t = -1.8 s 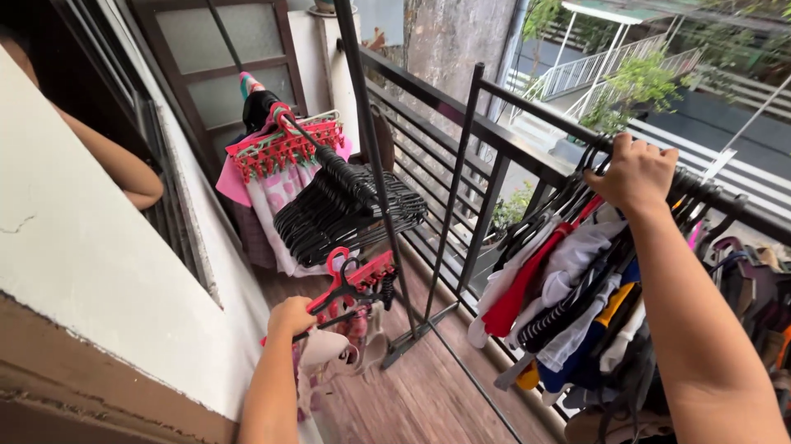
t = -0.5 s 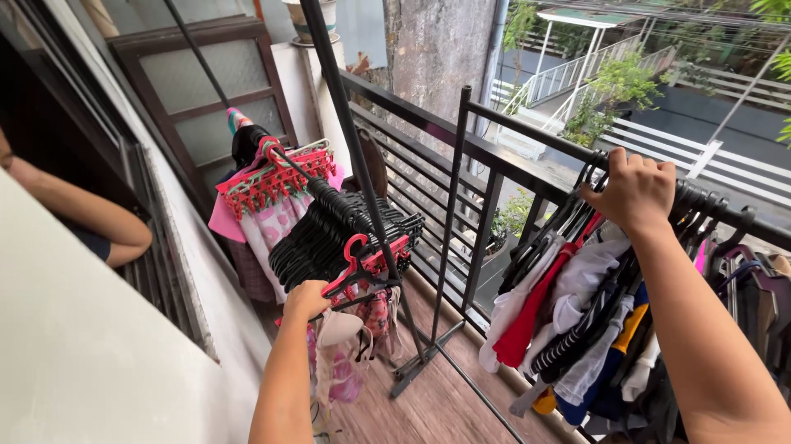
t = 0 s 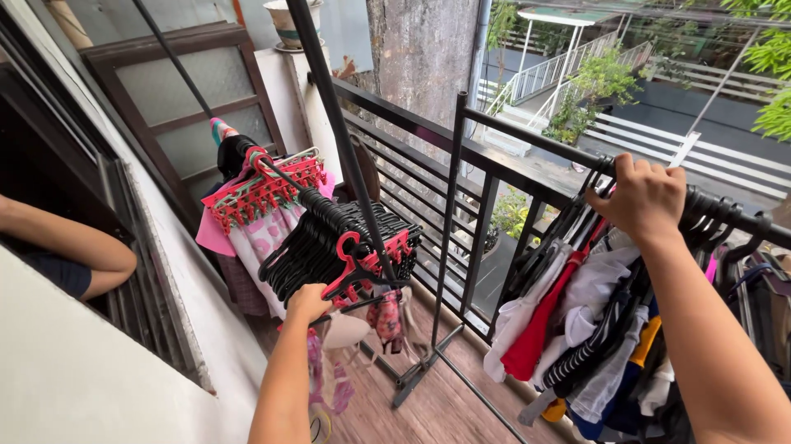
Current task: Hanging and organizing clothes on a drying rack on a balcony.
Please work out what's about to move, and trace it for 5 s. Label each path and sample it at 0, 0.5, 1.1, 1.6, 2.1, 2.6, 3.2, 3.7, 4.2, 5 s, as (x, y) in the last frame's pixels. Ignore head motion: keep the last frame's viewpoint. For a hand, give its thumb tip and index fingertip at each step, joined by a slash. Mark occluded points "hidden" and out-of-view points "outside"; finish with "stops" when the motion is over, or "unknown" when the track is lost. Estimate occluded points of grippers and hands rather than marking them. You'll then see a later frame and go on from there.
red clip hanger with underwear and bra hanger: (361, 286) (356, 273) (350, 293) (351, 298) (347, 289) (354, 272) (367, 276) (330, 269) (346, 253) (336, 251)
left hand: (330, 304)/(330, 295) (325, 292)/(321, 283) (313, 305)/(315, 292) (314, 312)/(317, 296) (310, 306)/(310, 293) (321, 291)/(318, 283) (345, 289)/(356, 265) (316, 268)/(318, 245) (337, 279)/(336, 259) (377, 264)/(363, 256)

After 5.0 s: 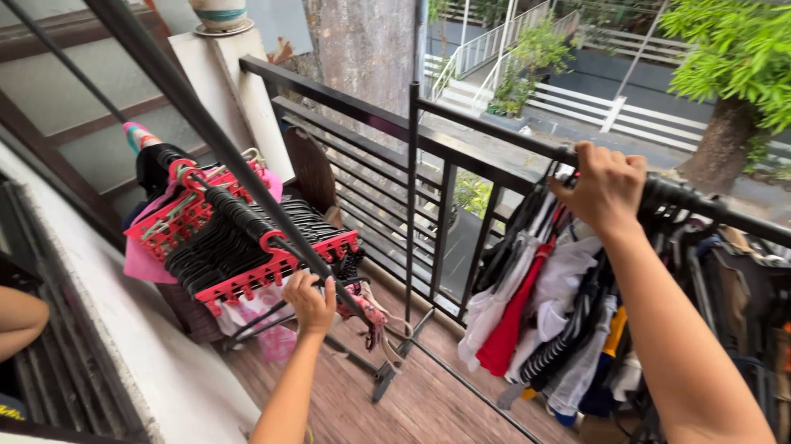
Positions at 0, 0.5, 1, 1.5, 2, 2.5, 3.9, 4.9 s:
red clip hanger with underwear and bra hanger: (279, 277) (293, 239) stops
small black garment on hanger: (504, 253) (504, 253) (513, 246) (448, 218) (367, 191) stops
white tank top on hanger: (484, 314) (484, 314) (484, 314) (484, 314) (508, 275) (453, 254) hidden (374, 204)
red and white shirt on hanger: (513, 318) (513, 318) (513, 318) (513, 318) (513, 318) (513, 318) (429, 231) (395, 209)
white patterned shirt on hanger: (559, 284) (559, 284) (559, 284) (559, 284) (559, 284) (559, 284) (559, 284) (511, 268)
left hand: (332, 280)/(315, 273) (520, 190)/(523, 153) (560, 156)/(561, 145) (452, 117)/(457, 117) (561, 166)/(568, 152) (444, 125)/(459, 104) (456, 131)/(464, 114) (580, 183)/(580, 146)
right hand: (548, 183)/(582, 157) (562, 173)/(570, 147) (570, 183)/(588, 158) (570, 201)/(592, 164) (571, 201)/(593, 163) (572, 206)/(603, 156) (459, 154)/(469, 119) (547, 207)/(588, 151)

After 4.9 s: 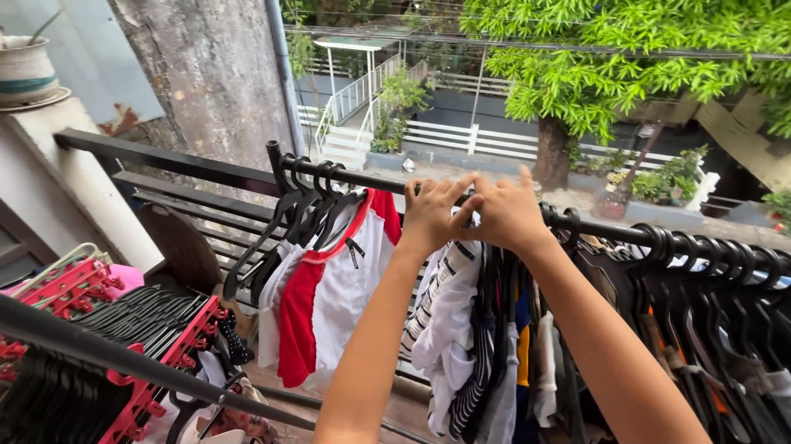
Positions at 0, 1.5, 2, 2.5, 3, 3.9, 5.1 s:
white patterned shirt on hanger: (442, 308) (365, 271) (360, 279) (353, 287) (363, 299) (338, 268) (338, 268)
navy striped shirt on hanger: (472, 376) (472, 376) (403, 314) (384, 285) (394, 292) (382, 281) (382, 281)
long black garment on hanger: hidden (439, 334) (412, 322) (395, 318) (448, 346) stops
bright pink garment on hanger: hidden (484, 288) (482, 294) (482, 294) (482, 294) (469, 280) (455, 267)
light gray garment on hanger: (501, 395) (490, 382) (494, 382) (494, 382) (494, 382) (494, 382) (458, 356)
bunch of black hangers with socks: (661, 339) (661, 339) (661, 339) (661, 339) (661, 339) (630, 339) (621, 331)
left hand: (480, 209)/(471, 175) (383, 190)/(385, 161) (372, 184)/(375, 160) (407, 187)/(406, 169) (411, 184)/(398, 166) (502, 219)/(501, 186) (504, 221)/(506, 189)
right hand: (457, 236)/(477, 178) (467, 219)/(473, 179) (418, 212)/(420, 168) (425, 213)/(436, 170) (461, 228)/(460, 171) (616, 261)/(610, 203) (583, 236)/(594, 201)

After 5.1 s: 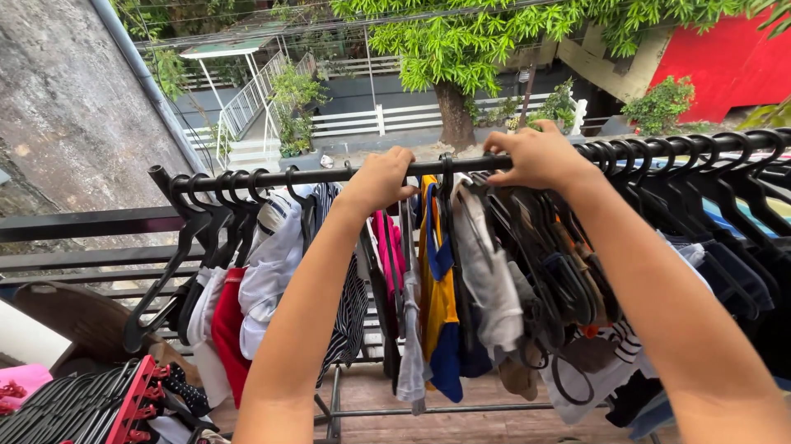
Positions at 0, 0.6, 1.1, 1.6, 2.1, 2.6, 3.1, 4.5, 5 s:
dark navy garment on hanger: (467, 321) (466, 322) (499, 309) stops
bunch of black hangers with socks: (544, 259) (526, 279) (548, 277) (563, 270) (579, 269) (588, 267) (585, 259) (544, 270) (544, 270)
left hand: (417, 193)/(410, 162) (447, 192)/(448, 152) (442, 191)/(433, 156) (548, 179)/(538, 140) (542, 178)/(541, 145) (540, 181)/(539, 149) (537, 181)/(535, 149) (579, 286)/(563, 237) (526, 338)/(511, 287)
right hand: (488, 186)/(488, 151) (454, 191)/(450, 153) (463, 180)/(463, 145) (538, 186)/(541, 149) (554, 185)/(554, 150) (701, 123)/(759, 94) (745, 130)/outside (594, 290)/(617, 235) (573, 354)/(571, 295)

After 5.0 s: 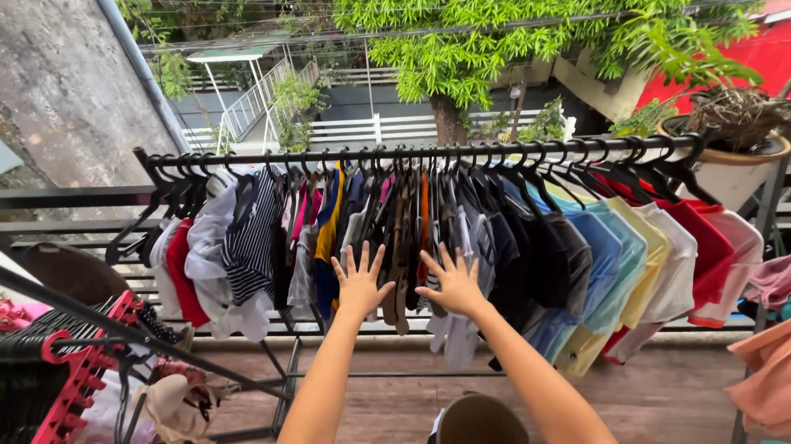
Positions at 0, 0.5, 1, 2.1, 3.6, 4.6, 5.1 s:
left hand: (393, 284)/(382, 245) (395, 286)/(376, 247) (441, 287)/(414, 252) (432, 356)/(419, 304) (421, 338)/(409, 293) stops
right hand: (417, 293)/(423, 252) (463, 268)/(479, 236) (427, 294)/(458, 249) (445, 356)/(465, 309) (423, 341)/(453, 296) (422, 340)/(466, 303) (422, 344)/(455, 299)

